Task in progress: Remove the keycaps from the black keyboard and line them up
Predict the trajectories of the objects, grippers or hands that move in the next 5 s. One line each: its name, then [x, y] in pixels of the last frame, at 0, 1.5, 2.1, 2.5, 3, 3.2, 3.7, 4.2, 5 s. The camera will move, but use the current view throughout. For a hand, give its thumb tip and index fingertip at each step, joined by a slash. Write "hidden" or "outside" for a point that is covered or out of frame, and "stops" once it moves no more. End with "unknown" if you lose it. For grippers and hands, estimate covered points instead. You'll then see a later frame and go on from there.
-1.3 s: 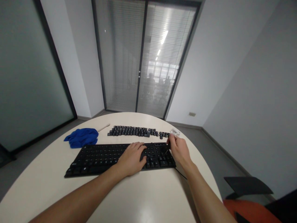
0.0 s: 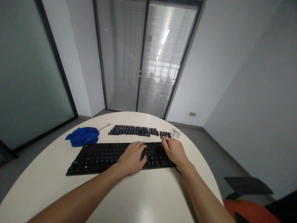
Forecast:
wire keycap puller with black handle: [167, 141] [170, 144] [170, 141] [158, 145] [158, 146] [158, 146] [157, 146] [157, 145] [153, 147]
black keycap: hidden hidden [162, 148] [147, 148] [146, 147] [146, 147] [146, 148] [146, 149] [146, 146]
left hand: [146, 156]/[148, 148] [145, 156]/[148, 148] [146, 155]/[148, 148] [148, 150]/[148, 147] [147, 150]/[147, 148] [147, 150]/[147, 149] [147, 153]/[147, 147] [146, 153]/[147, 150] [147, 148]/[147, 145]
right hand: [162, 138]/[163, 146] [165, 146]/[165, 149] [164, 142]/[163, 144] [151, 145]/[150, 145] [150, 147]/[147, 146] [150, 146]/[147, 145] [150, 146]/[148, 146] [151, 144]/[149, 144] [151, 147]/[145, 143]

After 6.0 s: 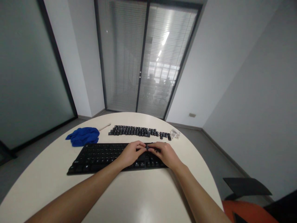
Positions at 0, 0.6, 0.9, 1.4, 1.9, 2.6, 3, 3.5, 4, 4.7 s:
wire keycap puller with black handle: [157, 149] [174, 141] [173, 143] [168, 138] [167, 137] [176, 129] [174, 139] [173, 141] [173, 143] [172, 144]
black keycap: [147, 147] [166, 137] [168, 142] [165, 139] [164, 138] stops
left hand: [146, 149]/[146, 148] [147, 150]/[147, 149] [146, 149]/[147, 150] [146, 149]/[147, 150] [146, 149]/[147, 150] [149, 157]/[149, 151] [151, 162]/[151, 150] [151, 165]/[152, 151] stops
right hand: [149, 150]/[146, 147] [167, 139]/[166, 138] [169, 143]/[169, 142] [166, 141]/[167, 139] [166, 139]/[165, 137] [172, 125]/[168, 130] [170, 133]/[170, 142] [171, 133]/[169, 145] [172, 133]/[169, 143] [175, 132]/[170, 139]

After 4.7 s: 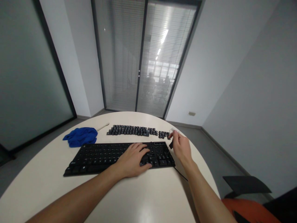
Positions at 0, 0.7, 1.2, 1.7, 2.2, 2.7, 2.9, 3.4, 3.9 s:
wire keycap puller with black handle: [172, 144] [171, 144] [171, 144] [169, 143] [172, 145] [172, 144] [172, 144] [163, 142] [157, 144]
black keycap: hidden hidden hidden hidden hidden hidden hidden [155, 149] [147, 148]
left hand: [150, 165]/[151, 151] [150, 165]/[151, 151] [150, 165]/[151, 151] [150, 165]/[151, 151] [151, 165]/[151, 151] [150, 165]/[151, 151] [150, 165]/[151, 151] [149, 155]/[149, 147] [146, 152]/[149, 146]
right hand: [175, 131]/[169, 138] [175, 131]/[170, 140] [174, 131]/[169, 141] [168, 133]/[166, 142] [166, 148]/[166, 149] [166, 147]/[168, 151] [165, 147]/[167, 150] [156, 143]/[155, 143] [150, 145]/[148, 146]

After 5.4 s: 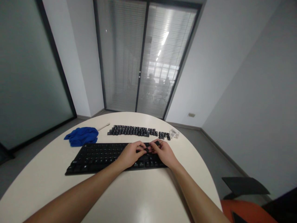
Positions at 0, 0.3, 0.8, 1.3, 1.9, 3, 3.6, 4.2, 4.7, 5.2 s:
wire keycap puller with black handle: [156, 144] [157, 144] [153, 145] [164, 141] [172, 141] [171, 141] [174, 137] [160, 144] [152, 145] [158, 147]
black keycap: [147, 149] [145, 148] [145, 144] [157, 138] [166, 140] stops
left hand: [146, 152]/[146, 150] [147, 151]/[145, 149] [147, 147]/[144, 146] [147, 147]/[146, 149] [147, 152]/[148, 151] [147, 151]/[148, 151] [148, 164]/[149, 157] [148, 164]/[145, 159] [146, 162]/[144, 162] [149, 166]/[150, 165]
right hand: [151, 142]/[150, 145] [152, 141]/[151, 145] [149, 146]/[147, 144] [159, 141]/[158, 138] [168, 140]/[168, 139] [167, 140]/[167, 142] [171, 132]/[167, 137] [157, 137]/[157, 146] [147, 147]/[145, 148] [154, 147]/[150, 146]

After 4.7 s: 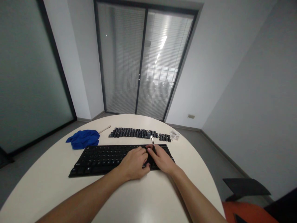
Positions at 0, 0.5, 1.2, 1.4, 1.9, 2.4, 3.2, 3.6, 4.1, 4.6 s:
black keyboard: [123, 160] [126, 161] [153, 163] [153, 164] [159, 160] stops
wire keycap puller with black handle: [154, 147] [159, 149] [178, 145] [162, 141] [154, 142] [156, 142] [135, 146] [127, 153] [115, 146] [119, 147]
left hand: [148, 164]/[146, 164] [150, 168]/[152, 166] [146, 159]/[146, 154] [144, 158]/[146, 154] [136, 150]/[139, 145] [121, 158]/[126, 151] [120, 158]/[125, 150] [130, 158]/[134, 150] [122, 143]/[121, 142] [124, 148]/[125, 147]
right hand: [149, 149]/[147, 150] [156, 149]/[151, 147] [173, 144]/[173, 153] [157, 139]/[157, 148] [150, 140]/[145, 150] [150, 139]/[147, 150] [127, 142]/[129, 149] [121, 154]/[123, 157] [126, 166]/[127, 151] [126, 166]/[126, 151]

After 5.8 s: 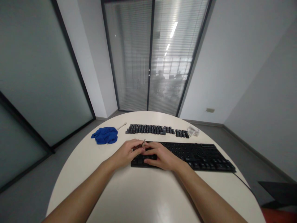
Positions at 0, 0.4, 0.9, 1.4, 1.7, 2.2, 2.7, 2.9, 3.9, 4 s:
wire keycap puller with black handle: [142, 147] [141, 148] [137, 145] [138, 145] [140, 145] [138, 148] [140, 147] [139, 147] [145, 145] [148, 144]
black keycap: [135, 155] [135, 155] [135, 155] [135, 155] [135, 155] [135, 155] [135, 155] [135, 155] [136, 150] [136, 149]
left hand: [144, 149]/[149, 148] [144, 150]/[147, 151] [141, 148]/[141, 149] [141, 146]/[142, 147] [141, 145]/[145, 146] [133, 144]/[136, 146] [133, 160]/[136, 155] [134, 158]/[136, 155] [136, 152]/[136, 152] [136, 151]/[137, 150]
right hand: [146, 162]/[141, 156] [145, 162]/[140, 156] [145, 162]/[140, 155] [145, 162]/[140, 156] [143, 162]/[138, 155] [136, 154]/[137, 152] [137, 150]/[138, 151] [136, 148]/[137, 150] [147, 140]/[146, 144] [146, 141]/[145, 145]

